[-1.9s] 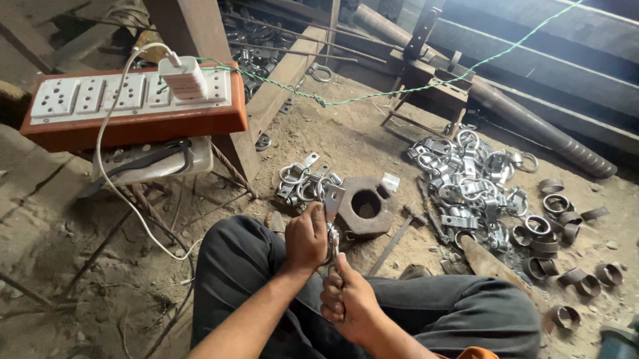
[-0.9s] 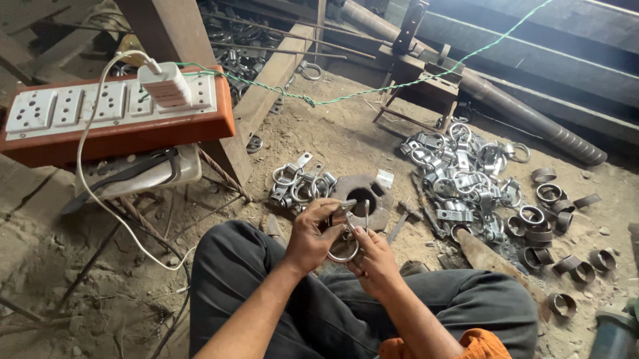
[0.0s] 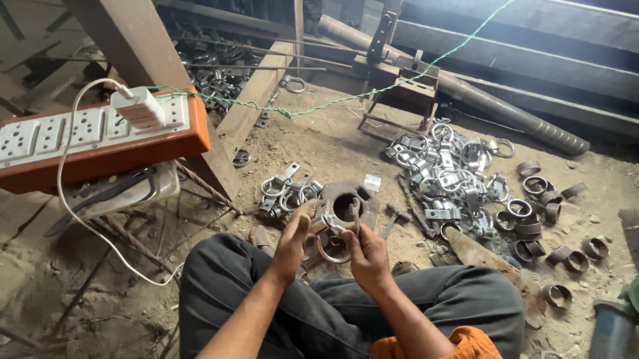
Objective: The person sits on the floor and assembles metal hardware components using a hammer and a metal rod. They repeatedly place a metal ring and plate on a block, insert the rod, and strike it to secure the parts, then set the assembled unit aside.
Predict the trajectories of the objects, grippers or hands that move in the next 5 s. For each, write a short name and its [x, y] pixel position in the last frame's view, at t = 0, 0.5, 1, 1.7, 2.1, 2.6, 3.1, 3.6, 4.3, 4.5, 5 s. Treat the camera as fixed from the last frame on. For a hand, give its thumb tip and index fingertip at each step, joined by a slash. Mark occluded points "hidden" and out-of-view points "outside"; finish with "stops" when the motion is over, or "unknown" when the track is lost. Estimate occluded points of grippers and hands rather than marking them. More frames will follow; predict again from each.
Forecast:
open-ended steel wrench: [356, 219] [362, 221] [345, 225] [396, 216] [390, 229] [382, 233] [348, 231] [340, 230] [383, 228] [519, 203] [375, 223]
steel ring and bracket assembly: [332, 234] [336, 235] [326, 237] [325, 227] [339, 233] [332, 226] [327, 227] [327, 234] [322, 223] [326, 224] [339, 229]
left hand: [305, 213]/[317, 198] [331, 225]/[334, 224] [308, 215]/[333, 224] [332, 228]/[330, 223] [348, 239]/[348, 233] [340, 231]/[339, 222] [319, 215]/[334, 220] [319, 215]/[330, 229] [303, 202]/[315, 230] [303, 204]/[317, 231] [336, 221]/[346, 223]
right hand: [345, 232]/[340, 234] [351, 228]/[351, 229] [338, 231]/[343, 231] [390, 225]/[387, 220] [379, 239]/[384, 257] [379, 243]/[374, 243] [355, 244]/[348, 230] [348, 241]/[346, 230] [381, 240]/[376, 237] [455, 247]/[448, 229] [366, 241]/[362, 238]

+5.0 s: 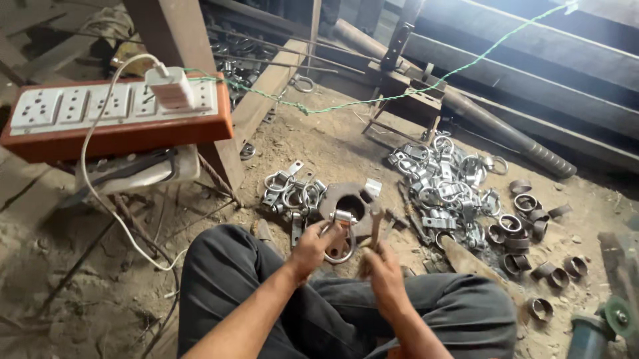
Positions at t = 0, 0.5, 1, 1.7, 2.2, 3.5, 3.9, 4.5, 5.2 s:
open-ended steel wrench: [375, 231] [355, 236] [357, 235] [363, 233] [363, 234] [365, 233] [363, 233] [402, 248] [426, 229]
steel ring and bracket assembly: [339, 234] [336, 243] [332, 240] [338, 242] [344, 242] [341, 246] [330, 240] [324, 246] [426, 218]
left hand: [337, 226]/[347, 229] [330, 244]/[321, 224] [327, 228]/[332, 222] [341, 247]/[344, 240] [337, 255]/[337, 210] [341, 249]/[343, 233] [323, 229]/[335, 230] [317, 229]/[331, 240] [406, 227]/[408, 236]
right hand: [365, 249]/[361, 245] [344, 258]/[344, 259] [350, 255]/[346, 256] [354, 250]/[348, 253] [357, 250]/[347, 248] [362, 254]/[355, 258] [359, 250]/[356, 259] [383, 261]/[379, 253] [426, 247]/[410, 251]

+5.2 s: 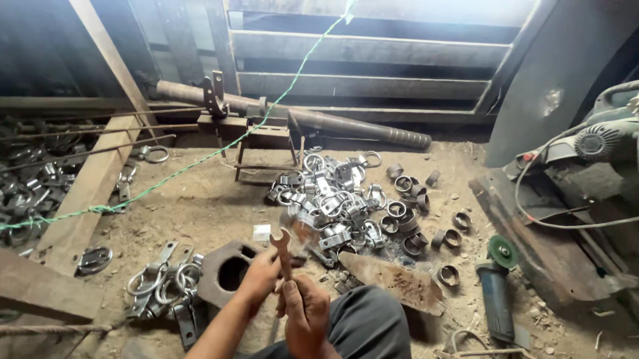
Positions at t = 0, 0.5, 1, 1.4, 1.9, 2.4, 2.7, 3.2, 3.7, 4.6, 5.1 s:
open-ended steel wrench: [286, 261] [262, 248] [244, 260] [236, 266] [227, 290] [249, 300] [255, 297] [236, 301] [211, 330] [233, 312] [229, 333]
steel ring and bracket assembly: hidden hidden hidden [163, 268] [203, 301] [228, 347] [229, 339] [186, 353] [168, 350] [190, 342] outside
left hand: [285, 253]/[293, 260] [165, 285]/[168, 294] [182, 282]/[170, 287] [165, 266]/[161, 272] [170, 286]/[186, 289] [208, 344]/[233, 307] [212, 341]/[231, 311] [165, 326]/[190, 331] [152, 333]/[164, 325] [170, 319]/[192, 341] [173, 321]/[201, 351]
right hand: [290, 282]/[279, 292] [267, 270]/[264, 284] [246, 277]/[243, 285] [246, 283]/[239, 277] [215, 322]/[221, 302] [246, 343]/[239, 319] [244, 338]/[242, 323] [249, 312]/[240, 315] [225, 344]/[211, 337] [241, 317]/[250, 342] [225, 327]/[245, 326]

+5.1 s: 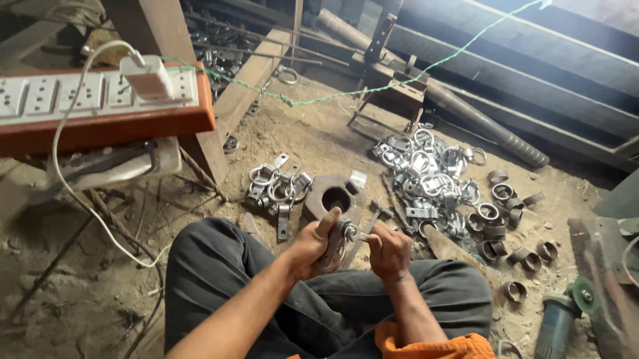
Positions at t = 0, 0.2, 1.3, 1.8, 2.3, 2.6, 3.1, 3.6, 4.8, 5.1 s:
open-ended steel wrench: [363, 237] [361, 241] [392, 321] outside outside [475, 319] [526, 295] [520, 277] [382, 252] [364, 216]
steel ring and bracket assembly: [337, 245] [333, 245] [362, 323] outside outside outside outside [416, 351] [350, 213] [350, 210]
left hand: [335, 209]/[342, 239] [332, 210]/[341, 237] [345, 278]/[363, 308] [385, 347]/outside [388, 306]/[391, 342] [352, 297]/[363, 330] outside [423, 307]/[422, 343] [345, 188]/[350, 212] [343, 186]/[348, 213]
right hand: [367, 231]/[372, 240] [367, 240]/[371, 254] [402, 330]/[398, 330] outside outside [487, 342]/[470, 358] [532, 310]/[493, 321] [527, 296]/[487, 304] [386, 261]/[379, 282] [369, 224]/[367, 246]

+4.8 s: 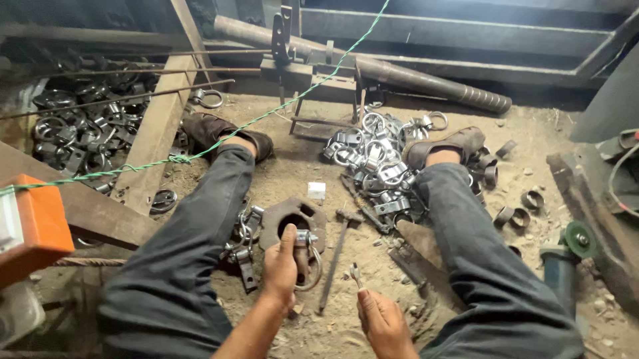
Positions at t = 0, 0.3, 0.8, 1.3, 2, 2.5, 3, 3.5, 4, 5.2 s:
open-ended steel wrench: [357, 280] [323, 253] [314, 252] [315, 249] [316, 247] [326, 246] [317, 244] stops
steel ring and bracket assembly: [306, 256] [302, 256] [297, 257] [322, 284] [304, 242] [304, 256] [303, 240] [301, 244] [301, 238] [307, 241]
left hand: [289, 227]/[305, 254] [284, 231]/[303, 257] [278, 233]/[302, 247] [336, 266]/[344, 278] [293, 223]/[296, 246] [291, 222]/[315, 246] [293, 218]/[294, 247] [287, 213]/[306, 236] [288, 217]/[293, 244] [302, 226]/[293, 247]
right hand: [365, 292]/[364, 318] [331, 263]/[337, 288] [320, 257]/[328, 276] [349, 249]/[359, 256] [327, 254]/[332, 281] [324, 245]/[340, 255] [325, 251]/[328, 279] [320, 247]/[332, 264] [331, 240]/[336, 267] [324, 249]/[327, 274]

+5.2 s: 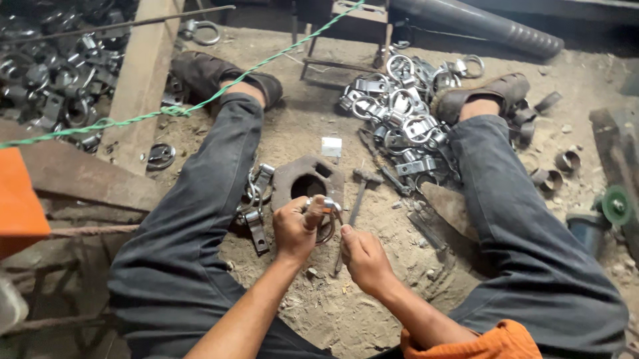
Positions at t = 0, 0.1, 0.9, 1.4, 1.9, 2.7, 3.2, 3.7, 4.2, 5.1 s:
open-ended steel wrench: [340, 219] [337, 219] [338, 216] [348, 226] [335, 218] [346, 204] [334, 218] [337, 220] [339, 222] [360, 206]
steel ring and bracket assembly: [326, 217] [323, 219] [323, 214] [326, 238] [320, 218] [310, 219] [316, 217] [314, 231] [320, 217] [324, 225]
left hand: [321, 202]/[309, 221] [313, 198]/[322, 214] [317, 202]/[309, 221] [318, 201]/[335, 226] [311, 202]/[309, 224] [291, 188]/[311, 210] [309, 212]/[305, 223] [303, 194]/[320, 218] [314, 210]/[303, 224] [312, 199]/[326, 220]
right hand: [345, 227]/[347, 253] [344, 226]/[348, 251] [346, 225]/[354, 253] [349, 228]/[363, 232] [341, 226]/[348, 253] [348, 215]/[357, 233] [342, 227]/[353, 254] [340, 224]/[357, 233] [345, 224]/[354, 252] [344, 219]/[346, 227]

